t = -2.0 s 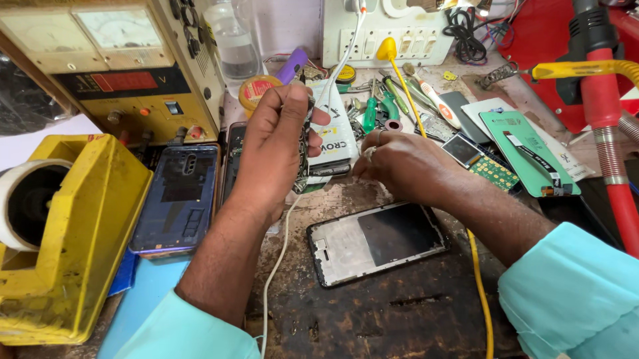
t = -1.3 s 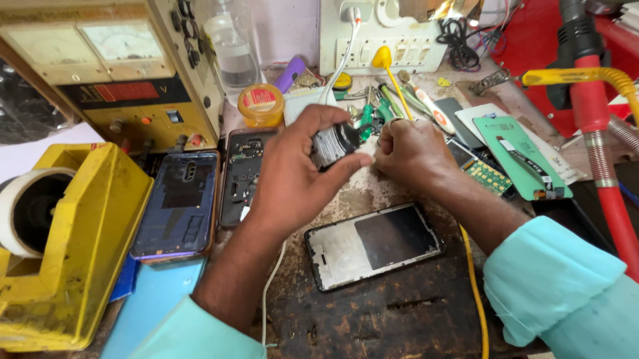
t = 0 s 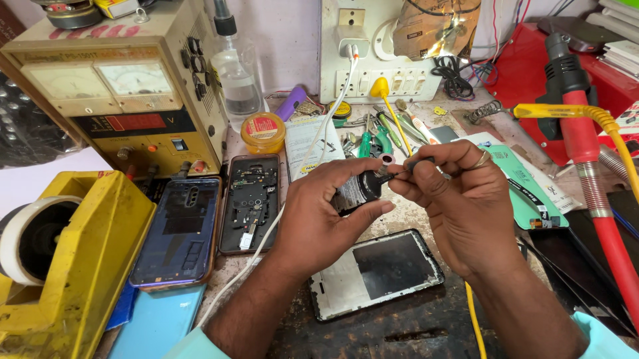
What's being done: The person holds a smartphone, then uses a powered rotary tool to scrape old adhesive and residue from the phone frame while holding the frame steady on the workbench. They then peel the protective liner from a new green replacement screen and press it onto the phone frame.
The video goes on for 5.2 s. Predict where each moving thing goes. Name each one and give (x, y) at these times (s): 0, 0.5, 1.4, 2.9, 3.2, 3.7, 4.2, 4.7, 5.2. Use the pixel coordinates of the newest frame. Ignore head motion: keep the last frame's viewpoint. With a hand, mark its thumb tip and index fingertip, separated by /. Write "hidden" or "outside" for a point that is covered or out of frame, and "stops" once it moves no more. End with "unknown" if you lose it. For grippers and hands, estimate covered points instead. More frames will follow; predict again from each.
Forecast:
silver and black glue tube: (353, 191) (358, 195) hidden hidden hidden (398, 206) stops
small black glue cap: (414, 168) (396, 180) hidden hidden hidden hidden hidden (424, 216) (424, 216)
green replacement screen with flex cable: (524, 187) (524, 187) (524, 187) (393, 163) (354, 169) (313, 165) (319, 177) (354, 160) (345, 202)
left hand: (389, 208)/(377, 165) (392, 211)/(374, 158) (390, 219)/(408, 171) (414, 237)/(371, 148) (390, 208)/(374, 159) (349, 176)/(327, 126) (363, 188)/(359, 142) (399, 187)/(385, 85) (381, 161)/(381, 132)
right hand: (424, 168)/(428, 158) (401, 186)/(399, 170) (412, 200)/(420, 227) (402, 223)/(405, 145) (388, 236)/(387, 158) (402, 203)/(416, 166) (394, 194)/(388, 175) (419, 165)/(417, 155) (403, 143)/(429, 91)

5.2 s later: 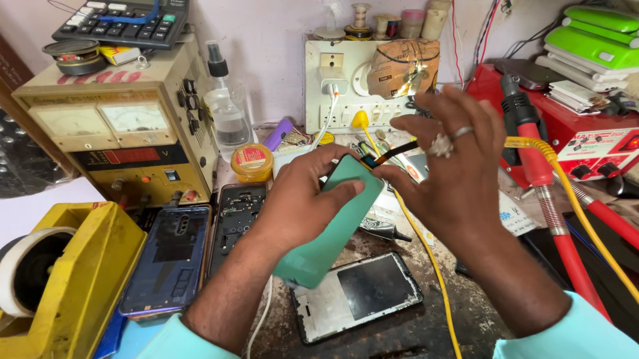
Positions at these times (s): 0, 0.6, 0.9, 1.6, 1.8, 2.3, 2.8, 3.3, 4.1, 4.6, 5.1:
green replacement screen with flex cable: (327, 224) (336, 234) (334, 236) (335, 232) (335, 230) (337, 227) (351, 222) (357, 224) (354, 224) (349, 225) (355, 223)
small blue-tabbed protective liner: hidden hidden hidden (380, 164) (380, 163) (424, 143) hidden hidden hidden hidden hidden
left hand: (361, 186)/(360, 160) (359, 190)/(361, 166) (362, 188)/(363, 162) (367, 195)/(370, 166) (368, 195)/(371, 164) (357, 175)/(357, 150) (359, 173)/(367, 171) (350, 171)/(371, 176) (345, 173)/(369, 170) (352, 170)/(366, 172) (351, 168)/(367, 168)
right hand: (380, 170)/(401, 124) (381, 165)/(382, 154) (381, 170)/(381, 157) (393, 173)/(407, 172) (394, 172)/(395, 161) (433, 149)/(439, 138) (385, 206)/(391, 130) (378, 199)/(373, 181) (374, 205)/(364, 185) (392, 206)/(355, 190) (398, 182)/(401, 164)

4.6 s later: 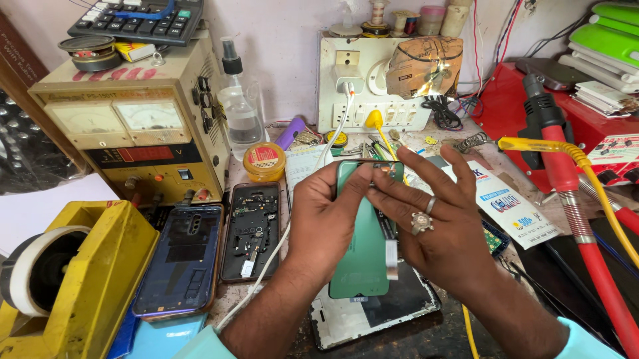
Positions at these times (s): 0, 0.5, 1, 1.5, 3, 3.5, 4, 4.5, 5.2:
green replacement screen with flex cable: (365, 229) (371, 227) (370, 214) (374, 214) (385, 256) (388, 270) (384, 274) (386, 278) (391, 281)
left hand: (368, 172)/(381, 174) (367, 170)/(383, 170) (342, 162)/(361, 148) (342, 164)/(361, 149) (374, 190)/(388, 172) (384, 219)/(397, 180) (392, 225)/(405, 185) (393, 229)/(409, 190) (402, 233)/(416, 189)
right hand: (408, 209)/(370, 192) (415, 185)/(419, 166) (411, 193)/(408, 172) (388, 230)/(401, 205) (425, 205)/(445, 177) (437, 231)/(416, 215) (441, 243)/(421, 226) (436, 247)/(422, 225) (440, 236)/(430, 210)

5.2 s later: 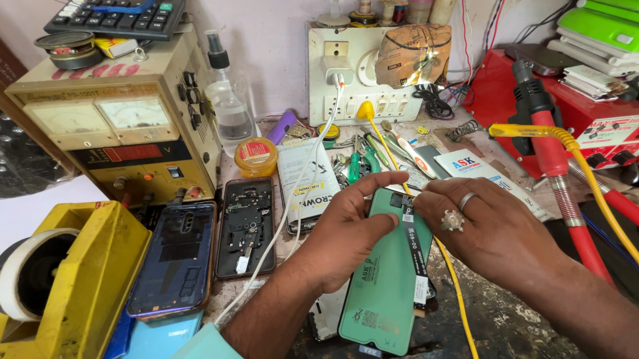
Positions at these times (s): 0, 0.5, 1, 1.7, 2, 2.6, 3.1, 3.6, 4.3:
green replacement screen with flex cable: (386, 271) (384, 270) (385, 271) (395, 254) (398, 253) (399, 260) (396, 261) stops
left hand: (396, 223)/(409, 179) (399, 216)/(407, 190) (396, 226)/(406, 191) (401, 220)/(397, 176) (405, 217)/(403, 187) (407, 229)/(405, 197) (407, 230)/(405, 198) stops
right hand: (433, 224)/(423, 200) (424, 223)/(420, 202) (440, 230)/(415, 202) (436, 218)/(427, 196) (429, 217)/(425, 199) (432, 232)/(426, 224) (431, 235)/(422, 227) (423, 232)/(420, 223) (421, 235)/(416, 223)

